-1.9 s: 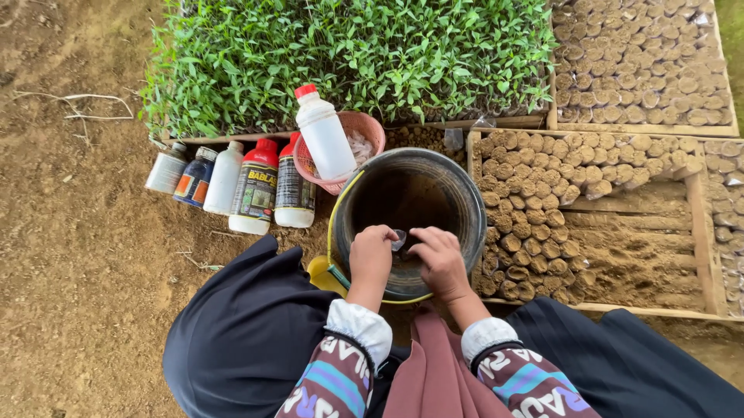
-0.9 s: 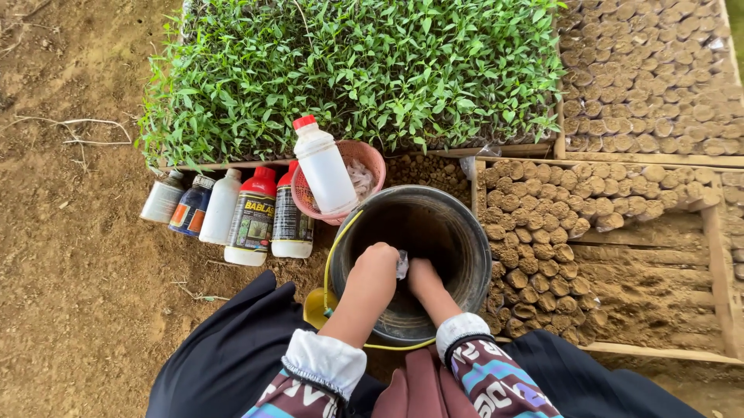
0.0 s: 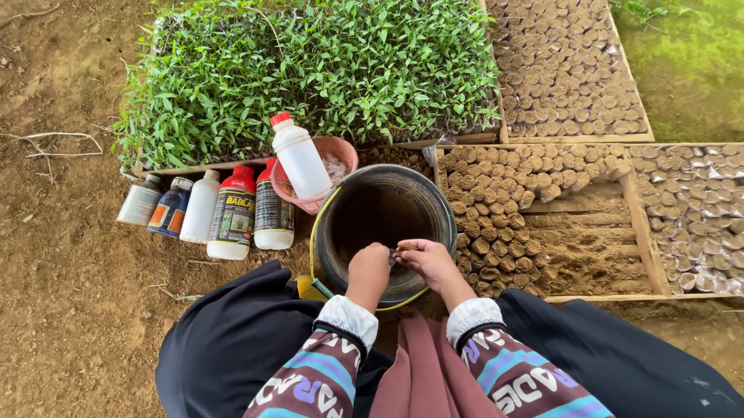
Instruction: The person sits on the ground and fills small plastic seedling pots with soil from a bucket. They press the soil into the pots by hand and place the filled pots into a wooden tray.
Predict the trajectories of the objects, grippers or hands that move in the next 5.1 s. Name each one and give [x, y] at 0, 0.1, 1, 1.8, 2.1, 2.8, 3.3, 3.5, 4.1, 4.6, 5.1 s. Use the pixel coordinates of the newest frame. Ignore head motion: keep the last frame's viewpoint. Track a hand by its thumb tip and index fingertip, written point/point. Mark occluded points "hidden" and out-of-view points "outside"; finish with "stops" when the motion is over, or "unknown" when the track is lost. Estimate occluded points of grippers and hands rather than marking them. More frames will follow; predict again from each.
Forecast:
small clear plastic seedling pot: [393, 257] [393, 258] [394, 257] [380, 253] [384, 249] [386, 240] stops
left hand: [383, 263]/[379, 262] [383, 263]/[382, 263] [392, 264]/[394, 254] [378, 259]/[376, 245] [381, 255]/[381, 241] [383, 248]/[382, 234] [385, 246]/[382, 231] [383, 243]/[381, 227] [382, 246]/[381, 231] [385, 246]/[382, 232] [388, 244]/[381, 231]
right hand: [401, 255]/[399, 243] [399, 256]/[397, 244] [400, 266]/[391, 252] [407, 263]/[401, 251] [395, 277]/[394, 270] [393, 239]/[387, 227] [406, 225]/[392, 214] [413, 231]/[405, 224] [390, 269]/[391, 258] [396, 231]/[394, 219] [390, 236]/[383, 228]

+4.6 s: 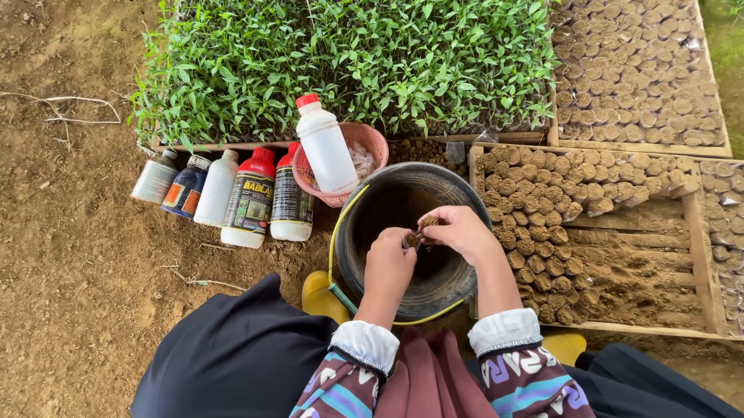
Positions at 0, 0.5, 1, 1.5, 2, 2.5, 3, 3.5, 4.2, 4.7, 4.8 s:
small clear plastic seedling pot: [412, 240] [409, 239] [413, 239] [415, 235] [414, 234] [411, 234] [416, 229] [418, 225] [419, 229] [424, 240] [424, 240]
left hand: [409, 251]/[407, 234] [413, 249]/[406, 232] [410, 250]/[408, 232] [412, 245]/[413, 226] [411, 243]/[408, 226] [415, 242]/[412, 225] [415, 239]/[408, 220] [417, 235]/[409, 215] [425, 239]/[420, 219] [427, 257]/[418, 215] [428, 257]/[420, 219]
right hand: [423, 232]/[421, 219] [416, 239]/[409, 228] [425, 266]/[423, 252] [405, 274]/[405, 268] [426, 229]/[423, 216] [420, 235]/[416, 222] [437, 230]/[423, 215] [426, 213]/[431, 200] [426, 228]/[423, 207] [429, 241]/[421, 215] [429, 244]/[424, 213]

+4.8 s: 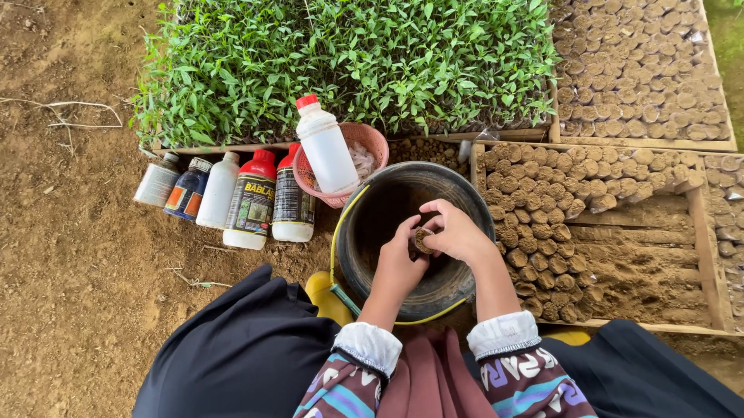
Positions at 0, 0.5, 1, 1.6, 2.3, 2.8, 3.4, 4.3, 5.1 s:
small clear plastic seedling pot: [423, 240] [413, 236] [401, 229] [405, 229] stops
left hand: [427, 257]/[418, 219] [425, 248]/[417, 229] [413, 238]/[406, 215] [418, 239]/[408, 222] [414, 241]/[405, 227] [413, 240]/[402, 225] [416, 242]/[405, 224] [412, 242]/[403, 224] [414, 243]/[408, 236]
right hand: [428, 244]/[423, 213] [432, 222]/[429, 200] [415, 269]/[415, 257] [408, 246]/[407, 240] [419, 189]/[410, 190] [405, 198]/[398, 200] [400, 254]/[399, 249] [428, 196]/[421, 198] [413, 193]/[405, 194]

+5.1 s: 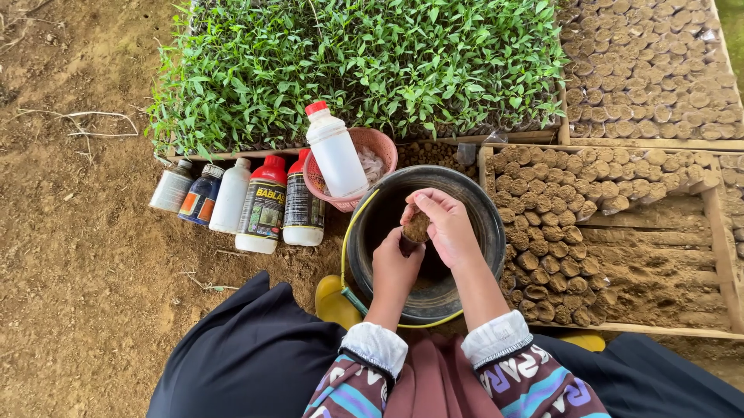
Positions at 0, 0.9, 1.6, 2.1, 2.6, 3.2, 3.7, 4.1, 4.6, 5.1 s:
small clear plastic seedling pot: [412, 236] [410, 234] [411, 240] [411, 236] [411, 236] [413, 235] [418, 233] [421, 235] [435, 241] [447, 252]
left hand: [420, 246]/[414, 238] [421, 241]/[413, 228] [422, 243]/[413, 228] [420, 244]/[412, 227] [418, 245]/[410, 227] [419, 243]/[412, 227] [422, 244]/[412, 227] [431, 243]/[420, 227] [444, 250]/[433, 230] [462, 262]/[445, 238]
right hand: [417, 196]/[409, 197] [410, 231]/[416, 206] [413, 239]/[415, 219] [425, 232]/[429, 225] [419, 271]/[419, 267] [441, 210]/[435, 197] [429, 216]/[417, 206] [423, 223]/[423, 206] [438, 221]/[437, 206] [442, 240]/[440, 231]

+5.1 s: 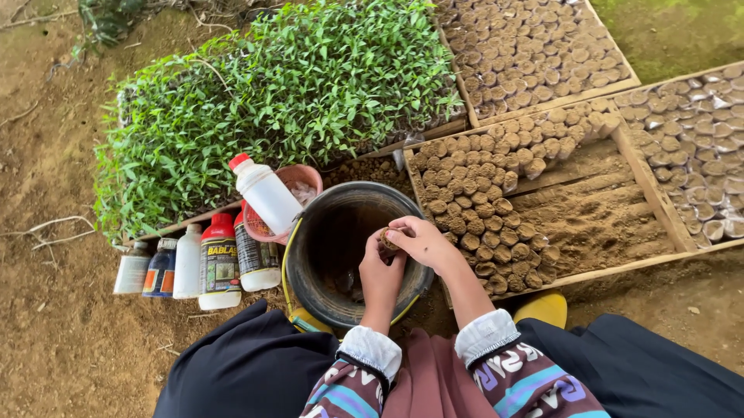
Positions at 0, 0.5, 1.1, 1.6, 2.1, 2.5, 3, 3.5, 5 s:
small clear plastic seedling pot: [389, 242] [413, 239] [525, 210] [567, 248] [541, 272] [537, 272] [521, 237] stops
small clear plastic seedling pot: [345, 282] [345, 282] [345, 282] [345, 282] [345, 282] [345, 282] [345, 282] [345, 282] [326, 227]
left hand: [406, 247]/[390, 231] [419, 248]/[401, 219] [447, 272]/[401, 240] [431, 269]/[395, 245] [432, 270]/[396, 246] [432, 275]/[398, 247] [383, 256]/[366, 221] [307, 264]/[302, 237] [307, 223]/[310, 225]
right hand: [391, 234]/[391, 227] [400, 238]/[400, 226] [523, 205]/[533, 209] [564, 245]/[568, 242] [535, 271]/[534, 262] [544, 277]/[532, 264] [522, 214]/[524, 205] [353, 241]/[350, 236] [345, 268]/[339, 253]

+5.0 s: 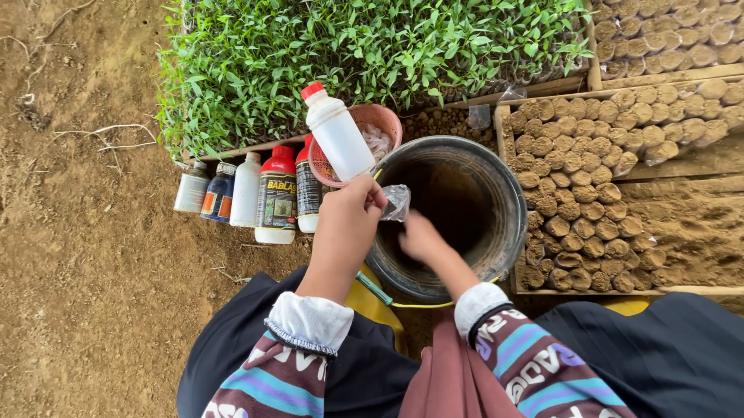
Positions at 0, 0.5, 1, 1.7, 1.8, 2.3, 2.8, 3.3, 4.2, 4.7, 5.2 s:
small clear plastic seedling pot: [394, 202] [389, 213] [400, 217] [396, 211] [397, 207] stops
left hand: [378, 204]/[382, 209] [374, 209]/[388, 214] [387, 220]/[390, 218] [393, 218]/[398, 212] [394, 216]/[396, 203] [399, 222]/[401, 198] [395, 221]/[399, 203] [397, 223]/[396, 206] [398, 221]/[401, 206] [393, 217]/[400, 210] [395, 213]/[398, 189]
right hand: [402, 236]/[397, 219] [403, 240]/[399, 232] [405, 214]/[399, 199] [414, 208]/[399, 193] [425, 194]/[410, 181] [411, 261]/[408, 261] [417, 211]/[411, 196] [405, 217]/[395, 199] [409, 209]/[409, 214] [406, 205]/[406, 211] [410, 202]/[409, 208]

